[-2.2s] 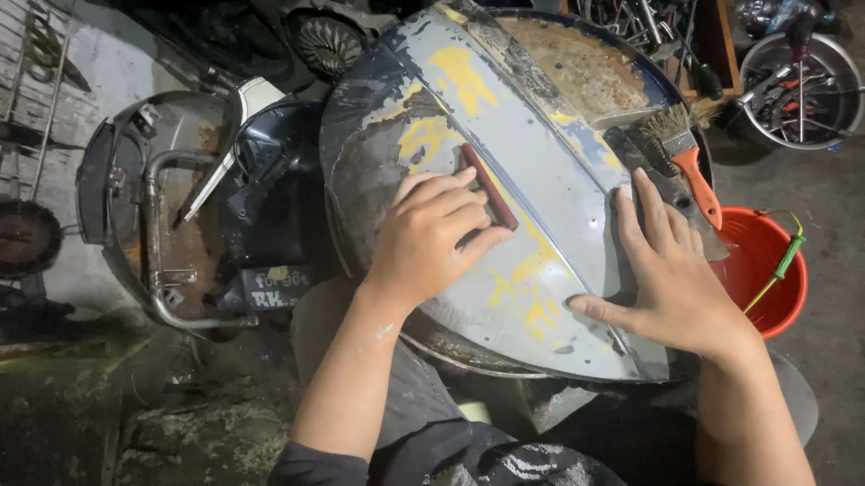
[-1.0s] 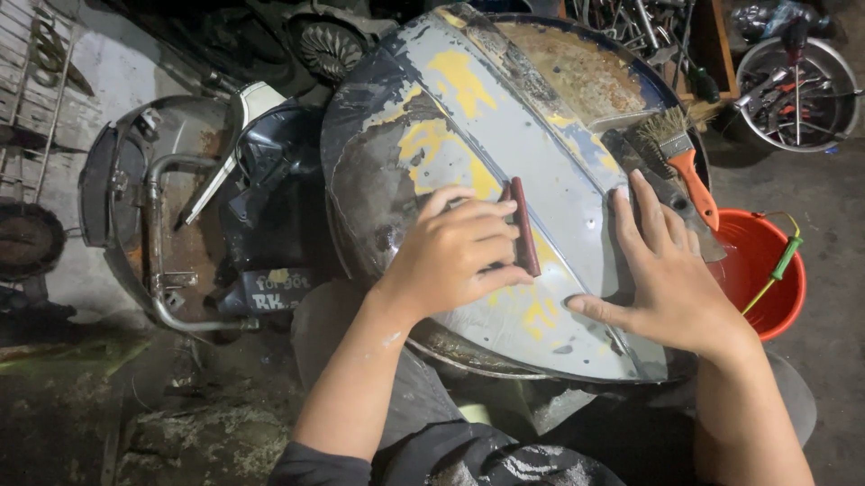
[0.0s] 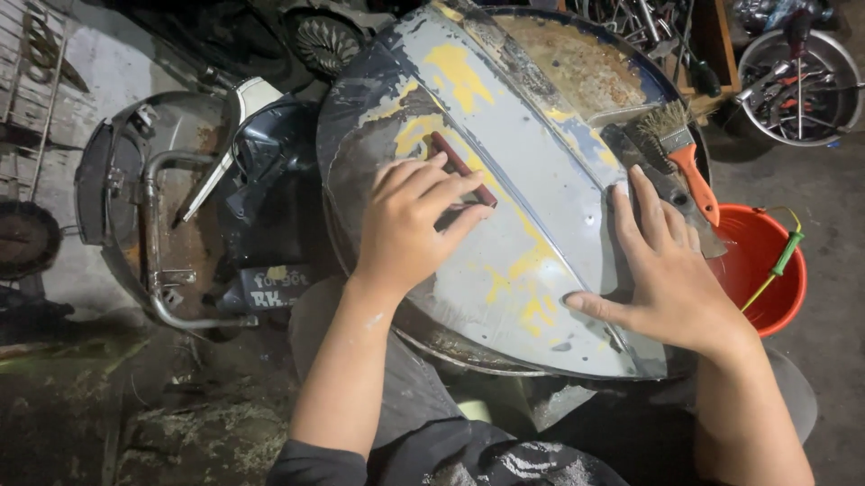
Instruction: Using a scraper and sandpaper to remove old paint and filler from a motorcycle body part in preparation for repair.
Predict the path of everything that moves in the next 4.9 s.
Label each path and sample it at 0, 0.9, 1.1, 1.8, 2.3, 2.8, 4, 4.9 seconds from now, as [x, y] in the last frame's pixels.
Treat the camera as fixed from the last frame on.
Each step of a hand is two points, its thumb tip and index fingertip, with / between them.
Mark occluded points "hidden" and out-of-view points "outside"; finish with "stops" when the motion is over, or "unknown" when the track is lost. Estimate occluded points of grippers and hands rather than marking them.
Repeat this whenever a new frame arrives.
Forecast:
dark red folded sandpaper: [464, 170] [560, 217] [542, 202] [519, 190] [510, 176] [493, 156] [530, 195] [546, 215]
left hand: [486, 208]/[481, 184] [576, 267]/[578, 235] [560, 229]/[551, 198] [538, 236]/[537, 212] [539, 217]/[530, 203] [527, 186]/[515, 178] [549, 228]/[552, 228] [565, 256]/[558, 268]
right hand: [573, 303]/[613, 185] [568, 301]/[615, 177] [557, 301]/[618, 183] [551, 294]/[598, 168] stops

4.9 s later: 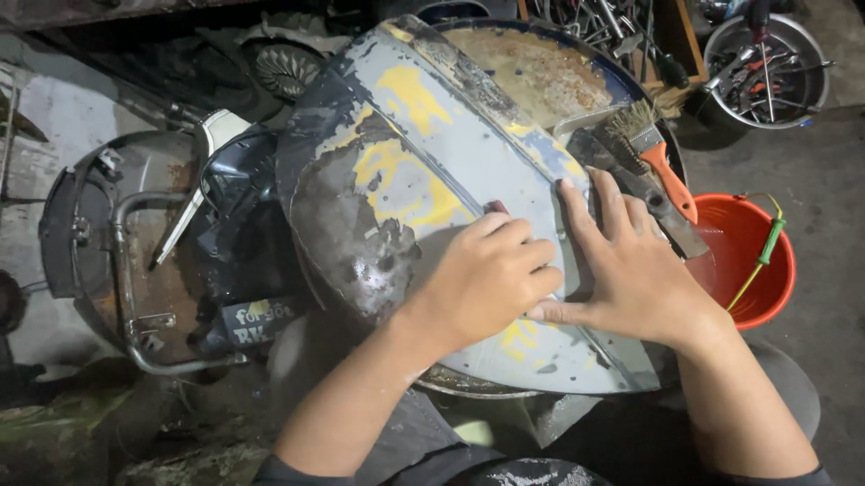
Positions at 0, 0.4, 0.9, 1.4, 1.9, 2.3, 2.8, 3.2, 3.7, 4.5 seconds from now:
dark red folded sandpaper: [514, 235] [511, 228] [498, 215] [497, 214] [489, 210] [491, 210] [466, 185] [537, 236] [679, 140] hidden
left hand: [537, 275]/[531, 290] [538, 272]/[529, 283] [519, 248]/[525, 257] [512, 244]/[519, 244] [518, 246]/[519, 248] [515, 251]/[526, 249] [476, 216]/[495, 212] [527, 273]/[545, 265] [549, 264]/[557, 223] [276, 145]/[235, 122]
right hand: [534, 314]/[565, 184] [534, 314]/[566, 183] [533, 317]/[566, 181] [532, 318]/[566, 181] [532, 318]/[566, 181] [532, 317]/[567, 182] [533, 317]/[556, 189] [544, 303]/[554, 223] [699, 175]/[708, 157] [652, 204]/[641, 176]

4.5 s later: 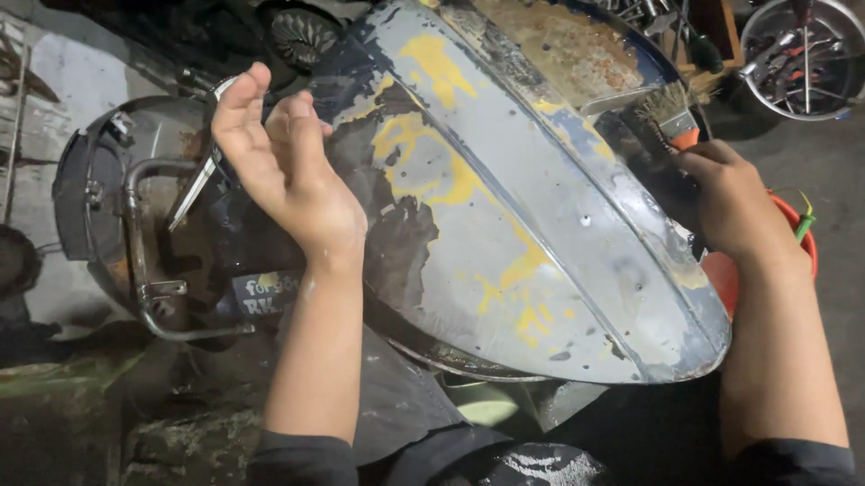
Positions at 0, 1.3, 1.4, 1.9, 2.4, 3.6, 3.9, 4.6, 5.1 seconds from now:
metal scraper with dark gray handle: [651, 162] [828, 144] [770, 231] [569, 243] [537, 208] [544, 212] [546, 210] [548, 216] [543, 219]
left hand: [297, 112]/[256, 85] [376, 154]/[380, 154] [513, 216]/[501, 196] [583, 251]/[593, 255] [534, 256]/[520, 212] [531, 246]/[539, 235] [532, 241]/[537, 237] [529, 250]/[526, 247] [530, 260]/[531, 254]
right hand: [679, 192]/[670, 163] [851, 184]/[824, 161] [755, 240]/[786, 251] [576, 304]/[560, 295] [595, 265]/[669, 130] [581, 260]/[624, 159] stops

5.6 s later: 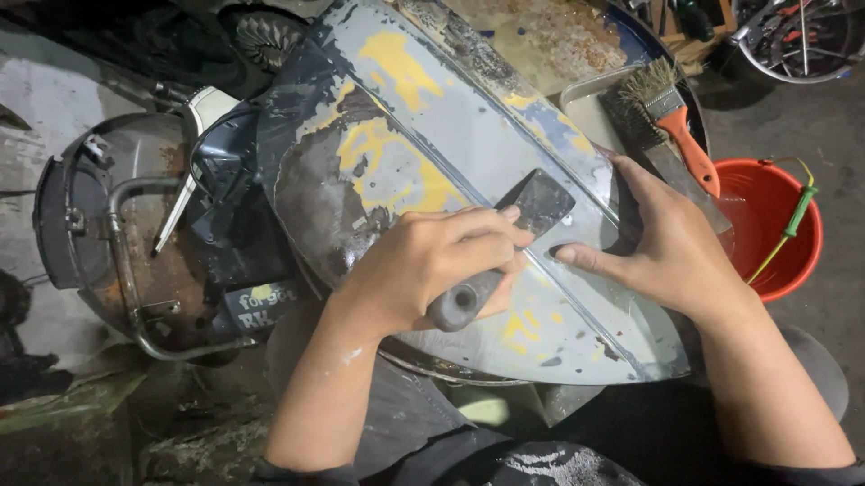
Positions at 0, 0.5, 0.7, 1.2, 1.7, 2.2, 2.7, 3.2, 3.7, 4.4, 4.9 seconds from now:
metal scraper with dark gray handle: [500, 250] [509, 261] [514, 251] [522, 259] [487, 241] [429, 165] [299, 113] [281, 119] [433, 202] [458, 222] [460, 224]
left hand: [499, 277]/[500, 283] [501, 273]/[509, 280] [514, 278]/[508, 282] [506, 272]/[526, 275] [495, 272]/[502, 256] [448, 190]/[417, 150] [259, 121]/[270, 78] [282, 123]/[260, 82] [467, 198]/[464, 187] [509, 246]/[484, 220] [514, 244]/[484, 218]
right hand: [559, 262]/[594, 153] [560, 260]/[595, 154] [558, 263]/[600, 155] [563, 261]/[605, 158] [560, 258]/[600, 152] [583, 216]/[576, 151] [581, 225]/[565, 191] [574, 248]/[577, 159] [568, 245]/[600, 174] [569, 237]/[593, 150] [573, 237]/[595, 152]

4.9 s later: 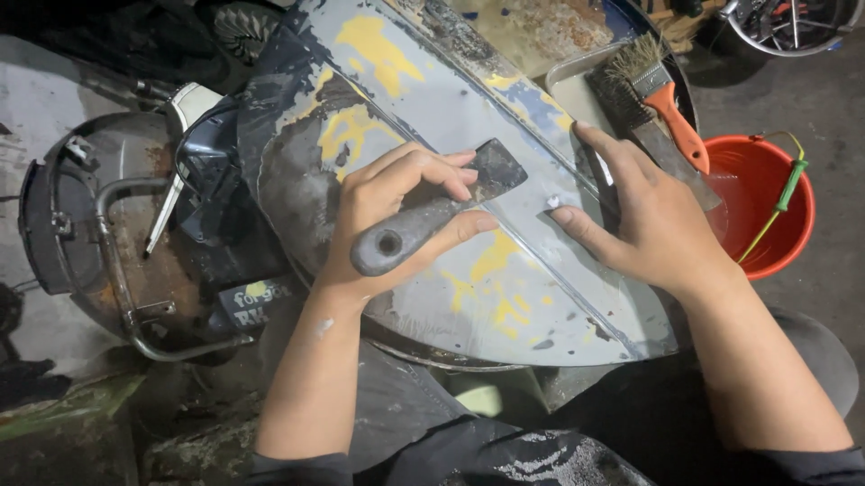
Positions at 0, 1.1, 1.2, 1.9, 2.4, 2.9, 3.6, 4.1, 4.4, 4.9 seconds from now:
metal scraper with dark gray handle: [441, 207] [490, 225] [490, 225] [513, 229] [511, 230] [517, 238] [524, 243] [520, 241] [524, 244] [528, 245]
left hand: [496, 225]/[464, 199] [517, 208]/[503, 221] [516, 208]/[503, 224] [536, 218]/[524, 239] [537, 215]/[524, 242] [541, 221]/[528, 248] [540, 210]/[531, 236] [542, 215]/[528, 240] [546, 220]/[535, 242] [549, 206]/[538, 238]
right hand: [559, 216]/[579, 129] [536, 242]/[580, 117] [535, 238]/[580, 118] [533, 233]/[580, 119] [534, 236]/[581, 118] [534, 233]/[583, 119] [540, 231]/[580, 123] stops

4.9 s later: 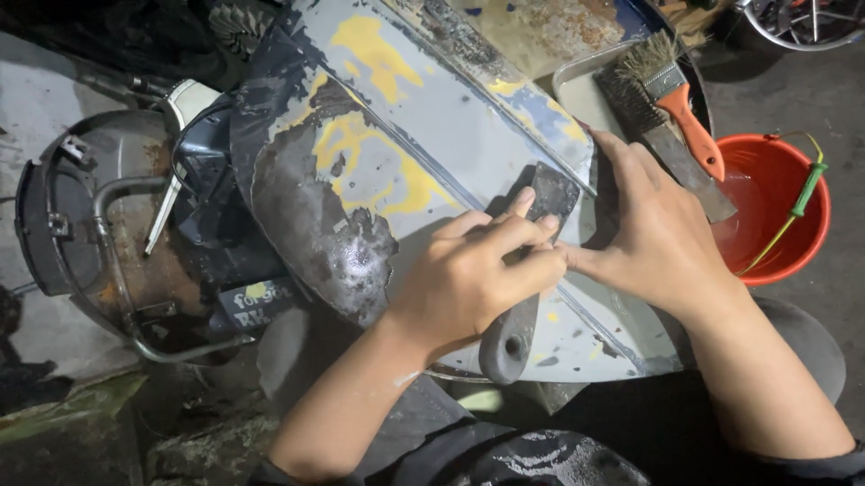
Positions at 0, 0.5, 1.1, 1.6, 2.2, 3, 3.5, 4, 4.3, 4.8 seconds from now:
metal scraper with dark gray handle: [531, 269] [528, 278] [529, 269] [534, 279] [529, 266] [522, 266] [496, 239] [484, 233] [501, 252] [493, 239]
left hand: [554, 227]/[542, 261] [552, 235]/[535, 269] [557, 237]/[545, 256] [569, 247]/[552, 255] [561, 235]/[542, 252] [566, 268]/[549, 259] [532, 220]/[517, 234] [523, 229]/[507, 216] [543, 240]/[528, 221] [525, 225]/[505, 251]

